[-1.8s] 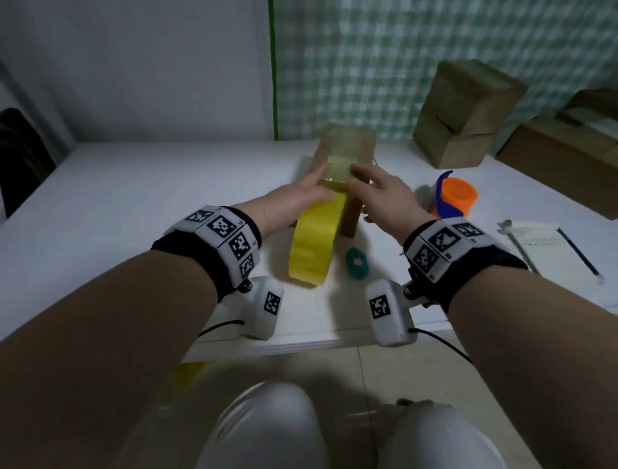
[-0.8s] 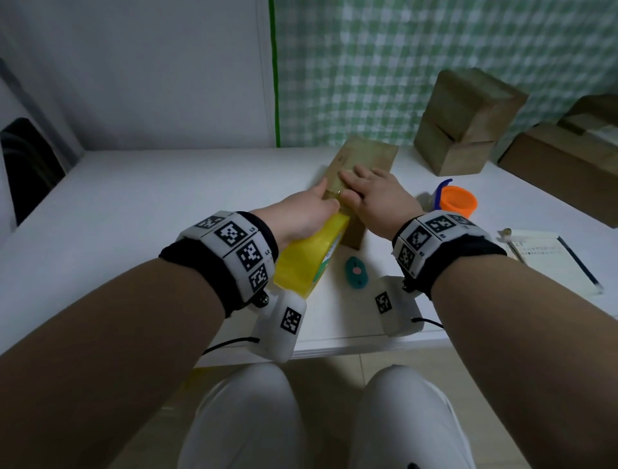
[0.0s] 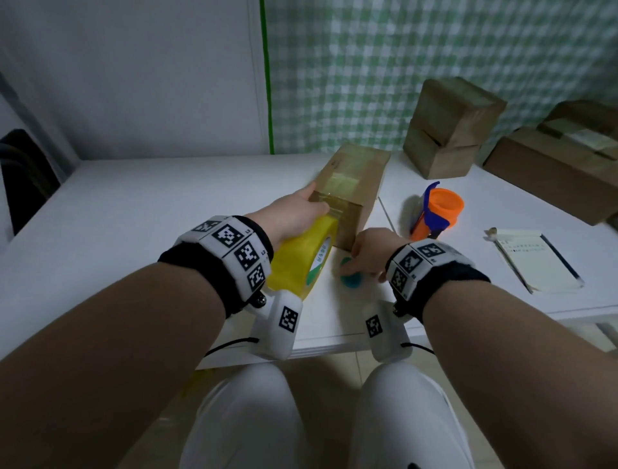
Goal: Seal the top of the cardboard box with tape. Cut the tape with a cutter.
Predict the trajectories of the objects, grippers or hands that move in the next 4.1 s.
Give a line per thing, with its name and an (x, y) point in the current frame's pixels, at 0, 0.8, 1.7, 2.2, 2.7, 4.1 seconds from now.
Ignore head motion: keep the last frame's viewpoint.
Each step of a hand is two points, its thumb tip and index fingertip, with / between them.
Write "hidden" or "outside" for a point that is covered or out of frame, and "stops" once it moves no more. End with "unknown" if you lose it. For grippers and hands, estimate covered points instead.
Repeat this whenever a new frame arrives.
yellow tape roll: (304, 256) (303, 253) (297, 244) (300, 243) (302, 245) (271, 246)
small teal cutter: (351, 275) (354, 200) (330, 195) (329, 197) (340, 201) (365, 272)
left hand: (331, 203)/(320, 180) (326, 206)/(324, 217) (322, 207)/(323, 217) (324, 206)/(324, 217) (325, 207)/(323, 217) (299, 247)/(299, 224)
right hand: (340, 269)/(357, 261) (353, 198)/(343, 201) (327, 190)/(325, 188) (327, 193)/(326, 187) (339, 200)/(340, 196) (367, 269)/(368, 262)

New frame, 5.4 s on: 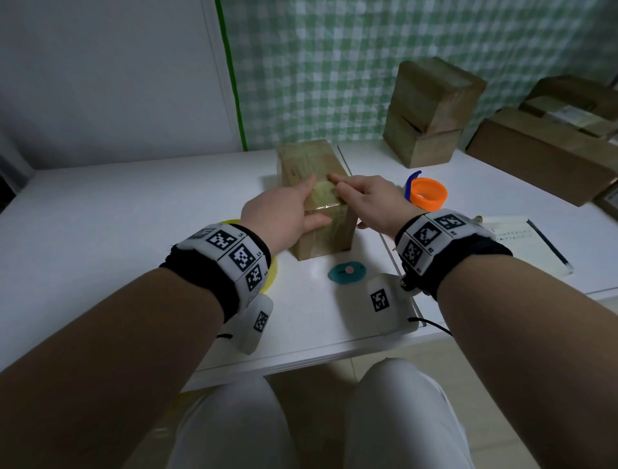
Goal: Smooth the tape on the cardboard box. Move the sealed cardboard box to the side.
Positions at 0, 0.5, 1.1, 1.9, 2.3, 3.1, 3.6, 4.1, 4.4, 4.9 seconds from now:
small brown cardboard box: (317, 198) (321, 197) (324, 197) (322, 198) (320, 200) (345, 168) (374, 148) stops
yellow tape roll: (248, 257) (248, 257) (248, 257) (248, 257) (248, 257) (248, 257) (248, 257) (233, 264) (269, 235) (310, 261)
left hand: (329, 213)/(313, 168) (346, 203)/(315, 178) (356, 203)/(314, 186) (338, 229)/(311, 183) (324, 234)/(315, 181) (303, 193)/(310, 163) (309, 194)/(307, 179) (274, 274)/(265, 219) (283, 212)/(268, 171) (305, 211)/(293, 191)
right hand: (335, 183)/(326, 175) (340, 177)/(328, 175) (342, 175)/(332, 184) (322, 210)/(328, 181) (334, 227)/(333, 181) (336, 173)/(365, 145) (371, 162)/(391, 139) (332, 220)/(331, 217) (306, 192)/(308, 197) (311, 228)/(317, 195)

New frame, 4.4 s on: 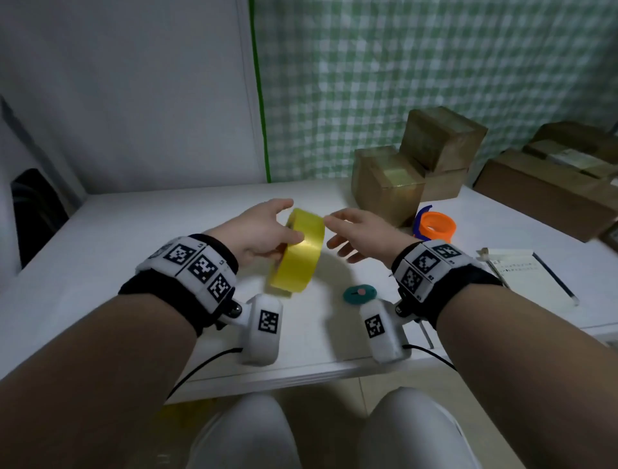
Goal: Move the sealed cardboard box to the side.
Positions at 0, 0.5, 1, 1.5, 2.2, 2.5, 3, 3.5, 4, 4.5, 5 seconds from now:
yellow tape roll: (297, 251) (329, 269) (331, 273) (333, 276) (337, 292) (337, 294) stops
left hand: (304, 236)/(292, 201) (323, 236)/(313, 219) (317, 223)/(321, 224) (321, 224)/(320, 228) (327, 238)/(326, 232) (327, 235)/(325, 235) (329, 228)/(323, 229) (323, 235)/(328, 214) (323, 237)/(333, 231) (329, 236)/(329, 233) (330, 228)/(325, 233)
right hand: (325, 220)/(325, 225) (328, 251)/(334, 223) (327, 253)/(332, 224) (337, 225)/(335, 229) (343, 232)/(343, 234) (335, 236)/(339, 231) (349, 239)/(345, 239) (349, 227)/(358, 214) (348, 232)/(342, 231) (337, 238)/(336, 240) (335, 230)/(347, 241)

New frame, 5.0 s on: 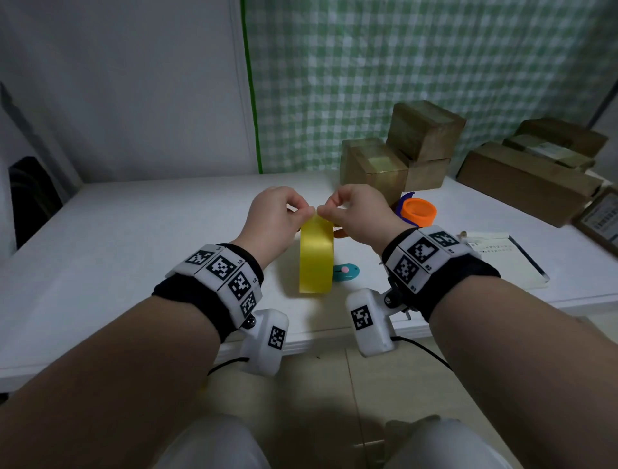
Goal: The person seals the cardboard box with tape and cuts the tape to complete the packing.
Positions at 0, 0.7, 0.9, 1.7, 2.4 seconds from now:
yellow tape roll: (316, 253) (313, 259) (313, 258) (287, 229) (316, 213)
small teal cutter: (345, 272) (345, 272) (345, 272) (318, 246) hidden
left hand: (312, 203)/(308, 208) (313, 204)/(297, 213) (322, 227)/(317, 238) (304, 213)/(292, 207) (283, 185)/(291, 198)
right hand: (317, 205)/(328, 214) (324, 209)/(334, 220) (328, 210)/(335, 221) (319, 246)/(332, 243) (335, 210)/(341, 210)

